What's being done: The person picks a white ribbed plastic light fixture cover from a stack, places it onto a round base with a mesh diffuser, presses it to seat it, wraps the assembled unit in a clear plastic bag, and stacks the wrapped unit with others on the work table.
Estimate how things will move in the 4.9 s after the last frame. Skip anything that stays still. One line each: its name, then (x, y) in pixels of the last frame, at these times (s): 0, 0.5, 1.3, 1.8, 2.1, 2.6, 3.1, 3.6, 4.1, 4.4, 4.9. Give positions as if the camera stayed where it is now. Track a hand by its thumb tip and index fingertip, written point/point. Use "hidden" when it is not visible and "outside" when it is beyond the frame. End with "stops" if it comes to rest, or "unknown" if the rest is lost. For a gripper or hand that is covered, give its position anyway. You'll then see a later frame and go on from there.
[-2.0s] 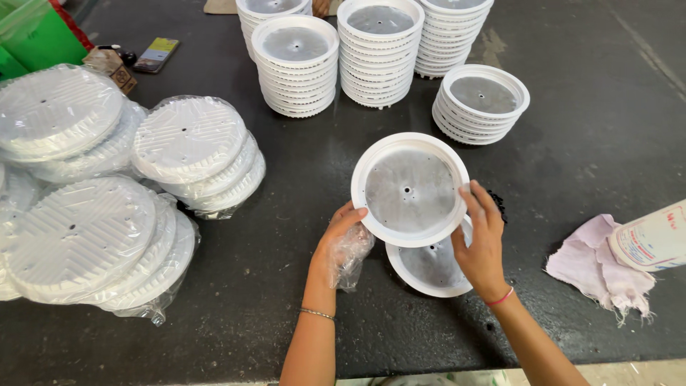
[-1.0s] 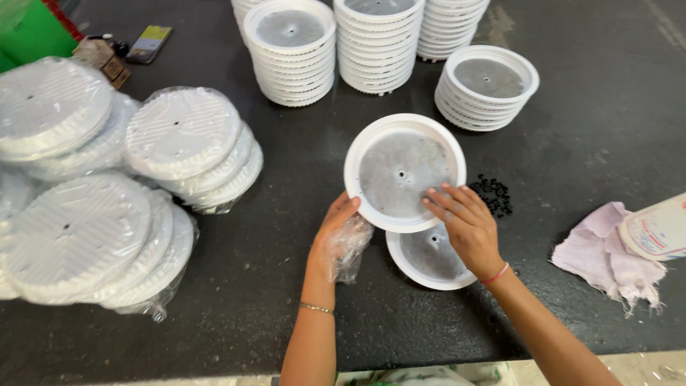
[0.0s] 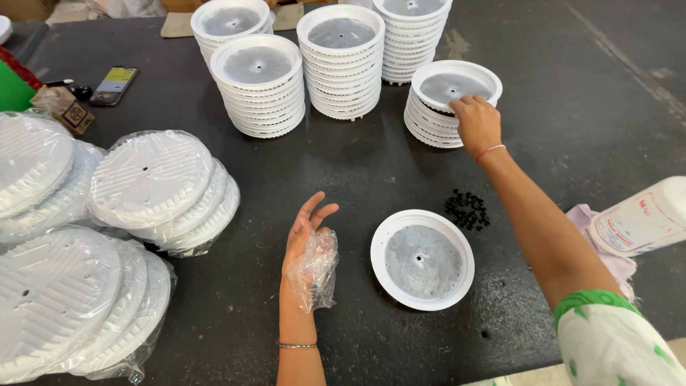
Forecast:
white round light fixture with grey inner plate: (421, 259) (421, 259) (421, 259) (421, 259) (421, 255) (380, 254) (371, 260) (372, 260) (379, 258) stops
crumpled clear plastic bag: (315, 270) (328, 264) (349, 281) stops
left hand: (298, 218)/(320, 195) (311, 214)/(314, 204) (299, 213)/(296, 216) (308, 212)/(303, 215) (312, 213)/(305, 215) (314, 212)/(316, 214) (333, 224)/(329, 232) (334, 224)/(329, 229) (338, 223)/(333, 228) stops
right hand: (457, 107)/(445, 101) (437, 182)/(428, 169) (421, 316)/(413, 291) (416, 309)/(405, 288) (417, 307)/(404, 289) (437, 253)/(420, 245) (479, 229)/(481, 224) (475, 239)/(477, 232) (464, 231)/(466, 227) (481, 233)/(483, 228) (463, 228)/(471, 228)

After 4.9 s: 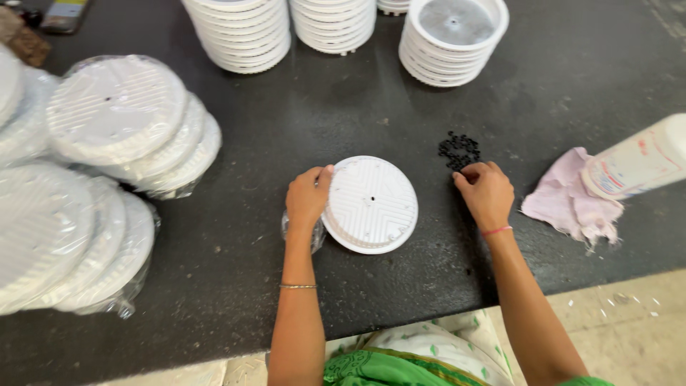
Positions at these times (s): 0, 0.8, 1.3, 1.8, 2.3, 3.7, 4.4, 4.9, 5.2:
white round light fixture with grey inner plate: (370, 204) (372, 203) (371, 204) (372, 204) (366, 196) (465, 8) stops
crumpled clear plastic bag: (310, 233) hidden hidden hidden hidden (307, 211) outside hidden hidden
small black rubber grommet: (459, 174) (375, 196) (375, 197) (371, 199) (367, 202) hidden hidden hidden hidden
left hand: (330, 166)/(325, 171) (333, 165)/(332, 176) (332, 167)/(331, 175) (333, 167)/(332, 174) (322, 162)/(321, 159) (318, 217)/(298, 184) outside (174, 349)/(141, 361) outside
right hand: (455, 173)/(462, 173) (380, 203)/(375, 193) (379, 194)/(370, 151) (380, 202)/(362, 155) (402, 168)/(391, 168) (361, 197)/(355, 185) (365, 230)/(362, 230) (364, 231)/(360, 230) (359, 236)/(352, 232)

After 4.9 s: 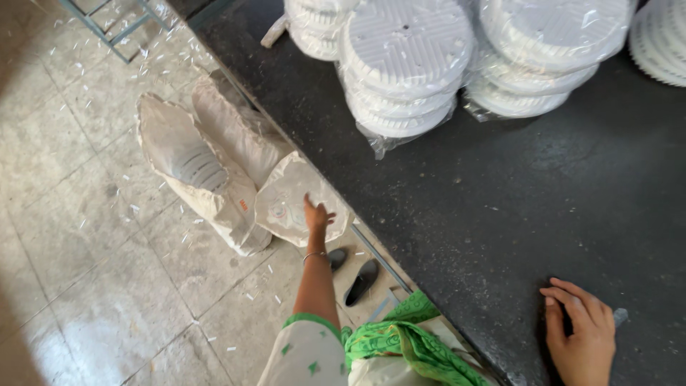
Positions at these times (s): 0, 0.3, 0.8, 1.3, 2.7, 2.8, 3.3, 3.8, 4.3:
white round ribbed light fixture: (407, 38) (407, 38) (410, 36) (529, 197) (634, 345) (649, 365) (647, 385) (623, 357) (632, 359)
white round light fixture with grey inner plate: hidden hidden hidden hidden (673, 348) (685, 373) outside (643, 380) (655, 385)
clear plastic bag: (407, 42) (407, 42) (411, 39) (534, 203) (644, 348) (656, 369) outside (642, 370) (651, 373)
left hand: (323, 194)/(302, 178) (263, 152)/(238, 151) (374, 19)/(332, 13) (478, 165)/(481, 119) (616, 284)/(653, 255) (643, 324)/(670, 279) outside/(673, 369) (625, 326)/(622, 319) (643, 350)/(666, 318)
right hand: (549, 298)/(547, 293) (540, 295)/(540, 286) (530, 285)/(530, 275) (620, 276)/(598, 228) outside outside outside/(673, 371) outside outside

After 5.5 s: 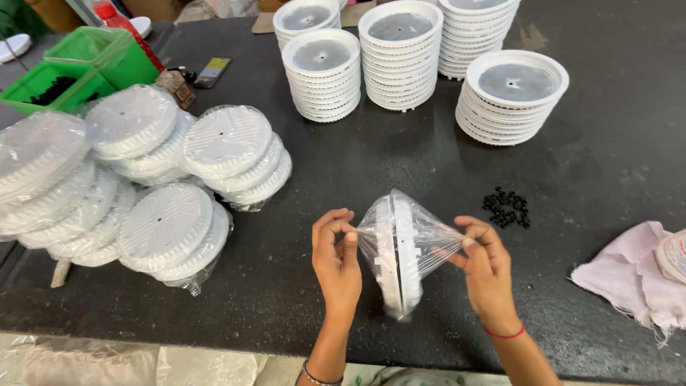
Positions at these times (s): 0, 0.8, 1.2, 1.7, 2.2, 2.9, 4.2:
white round ribbed light fixture: (386, 255) (346, 264) (364, 263) (370, 258) (377, 256) (435, 226) (461, 230)
white round light fixture with grey inner plate: (407, 252) (379, 255) hidden hidden hidden hidden hidden
clear plastic bag: (405, 247) (348, 262) (376, 257) (390, 253) (386, 254) (309, 241) hidden
left hand: (352, 230)/(353, 229) (369, 256)/(362, 245) (377, 226)/(372, 224) (381, 211)/(375, 206) (319, 218)/(321, 221) (267, 258)/(258, 240) (247, 334)/(231, 360)
right hand: (467, 240)/(459, 241) (383, 239)/(377, 235) (430, 230)/(431, 222) (423, 257)/(430, 230) (425, 242)/(426, 240) (484, 225)/(479, 227) unknown

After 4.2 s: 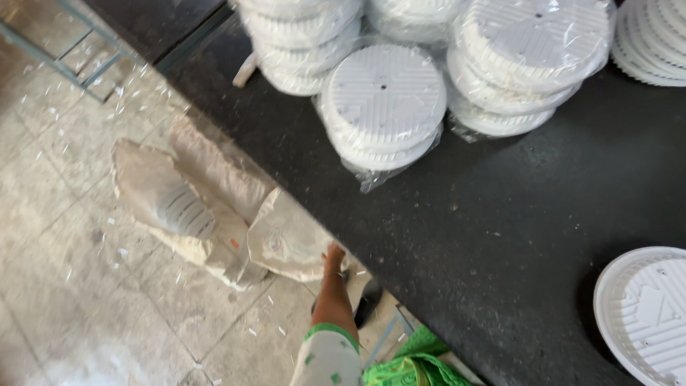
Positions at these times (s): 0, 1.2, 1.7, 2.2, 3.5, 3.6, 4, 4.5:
white round ribbed light fixture: (659, 320) (615, 293) (625, 294) (642, 307) (653, 313) stops

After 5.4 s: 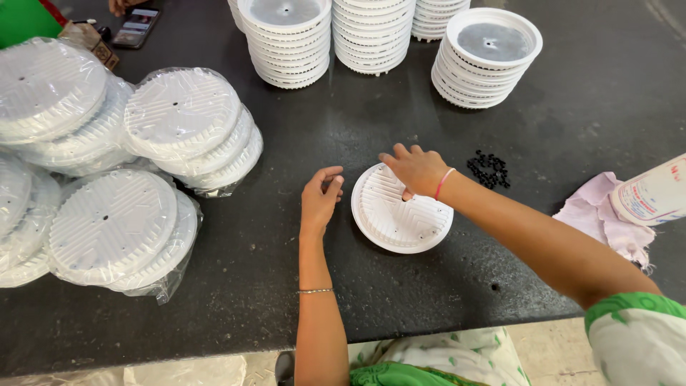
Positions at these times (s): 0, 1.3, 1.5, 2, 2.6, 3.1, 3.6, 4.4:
white round ribbed light fixture: (403, 205) (403, 205) (403, 205) (403, 205) (403, 205) (403, 205) (403, 205) (516, 150)
small black rubber grommet: hidden (408, 198) (408, 198) (409, 199) hidden hidden (406, 199) (500, 153)
left hand: (342, 177)/(343, 167) (337, 179)/(336, 169) (338, 179)/(336, 168) (340, 179)/(338, 169) (337, 179)/(336, 169) (341, 181)/(338, 169) (348, 180)/(348, 174) (323, 173)/(325, 168)
right hand: (408, 201)/(379, 155) (417, 200)/(413, 193) (416, 202)/(414, 195) (417, 204)/(415, 196) (413, 204)/(390, 152) (412, 203)/(387, 163) (430, 185)/(436, 153) (564, 173)/(560, 164)

